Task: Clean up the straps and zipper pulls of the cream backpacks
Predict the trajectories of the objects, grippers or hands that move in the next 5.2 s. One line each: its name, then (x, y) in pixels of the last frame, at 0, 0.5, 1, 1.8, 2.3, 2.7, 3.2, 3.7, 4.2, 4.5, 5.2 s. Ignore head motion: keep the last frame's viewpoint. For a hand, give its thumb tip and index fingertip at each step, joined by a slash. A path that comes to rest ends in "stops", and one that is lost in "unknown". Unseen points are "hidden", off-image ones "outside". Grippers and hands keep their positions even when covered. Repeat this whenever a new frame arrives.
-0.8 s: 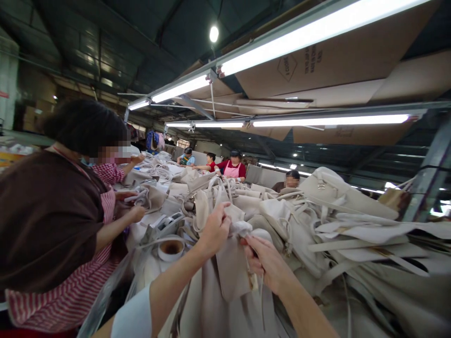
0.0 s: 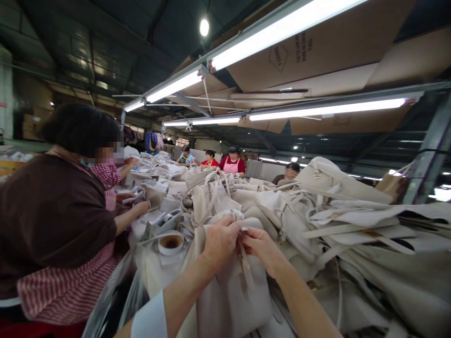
cream backpack with wrapped handle: (231, 282) (231, 279) (232, 279) (232, 286) (230, 287) (232, 288) (228, 288) (231, 284) (233, 283) (231, 277) (229, 268)
cream leather tag with gold charm: (240, 231) (235, 224) (232, 225) (232, 233) (231, 233) (233, 234) (238, 234) (239, 237) (240, 245) (239, 249) (231, 247)
left hand: (239, 229)/(244, 229) (239, 228)/(232, 224) (235, 234)/(229, 230) (230, 241)/(229, 236) (232, 242)/(228, 239) (240, 250)/(232, 241) (232, 241)/(235, 245) (234, 234)/(236, 240) (238, 226)/(240, 231) (239, 232)/(236, 232) (237, 223)/(241, 230)
right hand: (235, 235)/(237, 242) (238, 231)/(237, 220) (233, 230)/(237, 220) (236, 241)/(240, 240) (234, 242)/(237, 237) (238, 242)/(242, 239) (241, 246)/(248, 243) (245, 246)/(256, 249) (239, 259)/(246, 260) (249, 268)/(254, 267) outside

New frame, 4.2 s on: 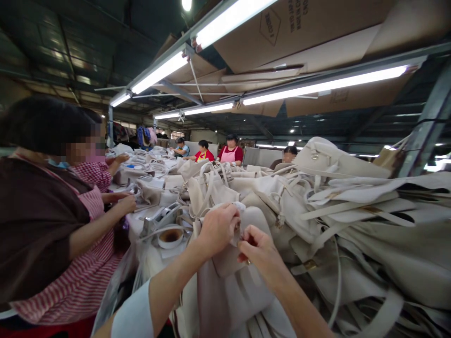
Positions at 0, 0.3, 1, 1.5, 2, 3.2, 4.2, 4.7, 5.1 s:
cream backpack with wrapped handle: (231, 270) (230, 264) (231, 256) (228, 258) (230, 258) (226, 256) (227, 258) (228, 271) (228, 271)
cream leather tag with gold charm: (236, 233) (236, 237) (227, 235) (227, 239) (227, 241) (223, 239) (234, 240) (243, 250) (234, 253)
left hand: (234, 214)/(236, 219) (235, 220)/(232, 220) (232, 211)/(238, 217) (233, 222)/(238, 219) (236, 224)/(241, 221) (233, 221)/(237, 219) (248, 241)/(250, 238) (263, 267)/(264, 265) outside
right hand: (236, 247)/(243, 247) (247, 254)/(252, 253) outside outside outside outside outside outside outside

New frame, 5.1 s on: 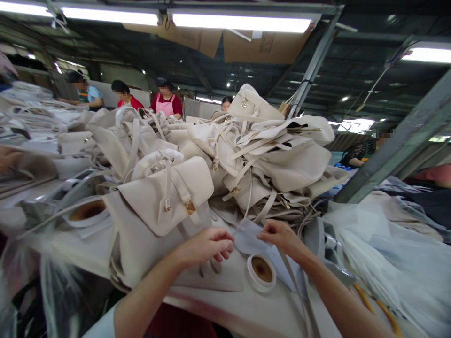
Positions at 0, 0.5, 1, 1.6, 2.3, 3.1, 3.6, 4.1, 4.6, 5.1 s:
cream leather tag with gold charm: (166, 205) (166, 205) (166, 205) (161, 205) (169, 205) (181, 201) (173, 205) (167, 198) (158, 196) (166, 199)
white tissue paper sheet: (257, 241) (240, 238) (220, 244) (183, 224) (177, 215) (179, 215) (176, 211) (173, 208) stops
left hand: (235, 245)/(236, 244) (243, 254)/(233, 219) (175, 238)/(173, 221) (160, 198)/(155, 207) (170, 205)/(157, 205) (171, 218)/(172, 221) (186, 199)/(185, 193) (179, 201)/(181, 202) (169, 196)/(176, 205) (171, 202)/(171, 210)
right hand: (257, 234)/(266, 238) (247, 224)/(248, 225) (215, 210)/(214, 208) (168, 192)/(174, 193) (161, 169)/(167, 176) (162, 180)/(166, 176) (157, 185)/(165, 175) (157, 172)/(167, 174) (154, 158)/(164, 162) (152, 175)/(160, 167)

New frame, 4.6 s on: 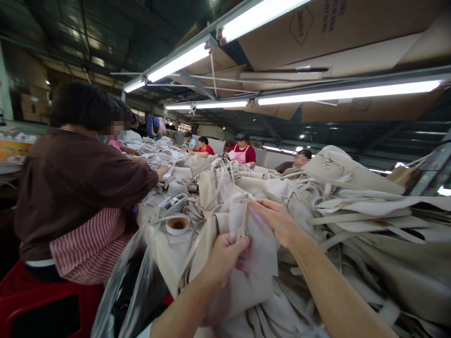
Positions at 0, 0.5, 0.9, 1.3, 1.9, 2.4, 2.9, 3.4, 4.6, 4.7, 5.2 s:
white tissue paper sheet: (252, 242) (252, 246) (258, 242) (256, 243) (256, 247) (270, 243) (277, 243) (266, 245) (252, 246) (253, 250) (252, 246)
left hand: (256, 237)/(253, 247) (253, 243)/(248, 249) (244, 252)/(250, 240) (246, 254)/(249, 229) (252, 229)/(255, 231) (268, 229)/(262, 235) (267, 226)/(261, 235) (262, 222)/(254, 221) (250, 213)/(248, 222) (250, 212)/(247, 223) (248, 220)/(245, 221)
right hand: (248, 203)/(248, 206) (244, 215)/(246, 209) (247, 216)/(247, 214) (250, 206)/(248, 216) (250, 217)/(245, 208) (289, 246)/(271, 231) (279, 279)/(278, 269) (274, 269)/(269, 258) unknown

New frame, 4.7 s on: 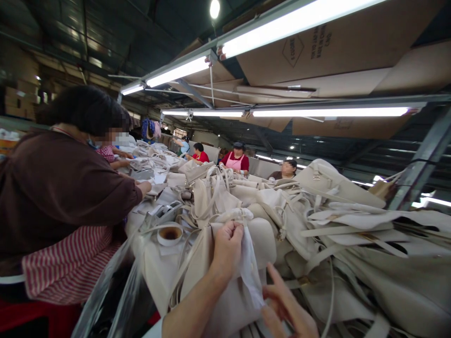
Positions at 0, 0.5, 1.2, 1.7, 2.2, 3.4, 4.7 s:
white tissue paper sheet: (250, 265) (249, 260) (245, 262) (236, 262) (234, 262) (237, 252) (236, 263)
left hand: (248, 224)/(245, 235) (245, 232)/(242, 233) (245, 237)/(242, 242) (244, 236)/(241, 233) (243, 235)/(241, 233) (239, 241)/(241, 245) (239, 239)/(239, 241)

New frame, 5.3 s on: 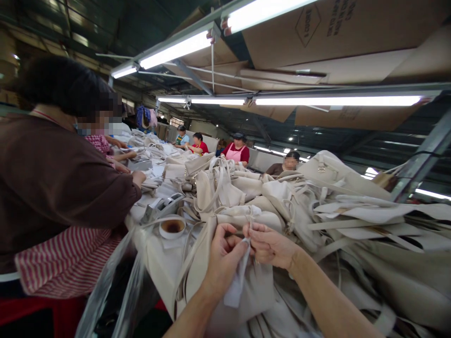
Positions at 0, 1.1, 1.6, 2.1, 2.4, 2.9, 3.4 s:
cream backpack with wrapped handle: (231, 274) hidden hidden (284, 132) hidden hidden hidden
cream backpack with gold clasp: hidden (262, 223) (262, 223) (262, 223) (262, 223) (267, 224) (262, 248)

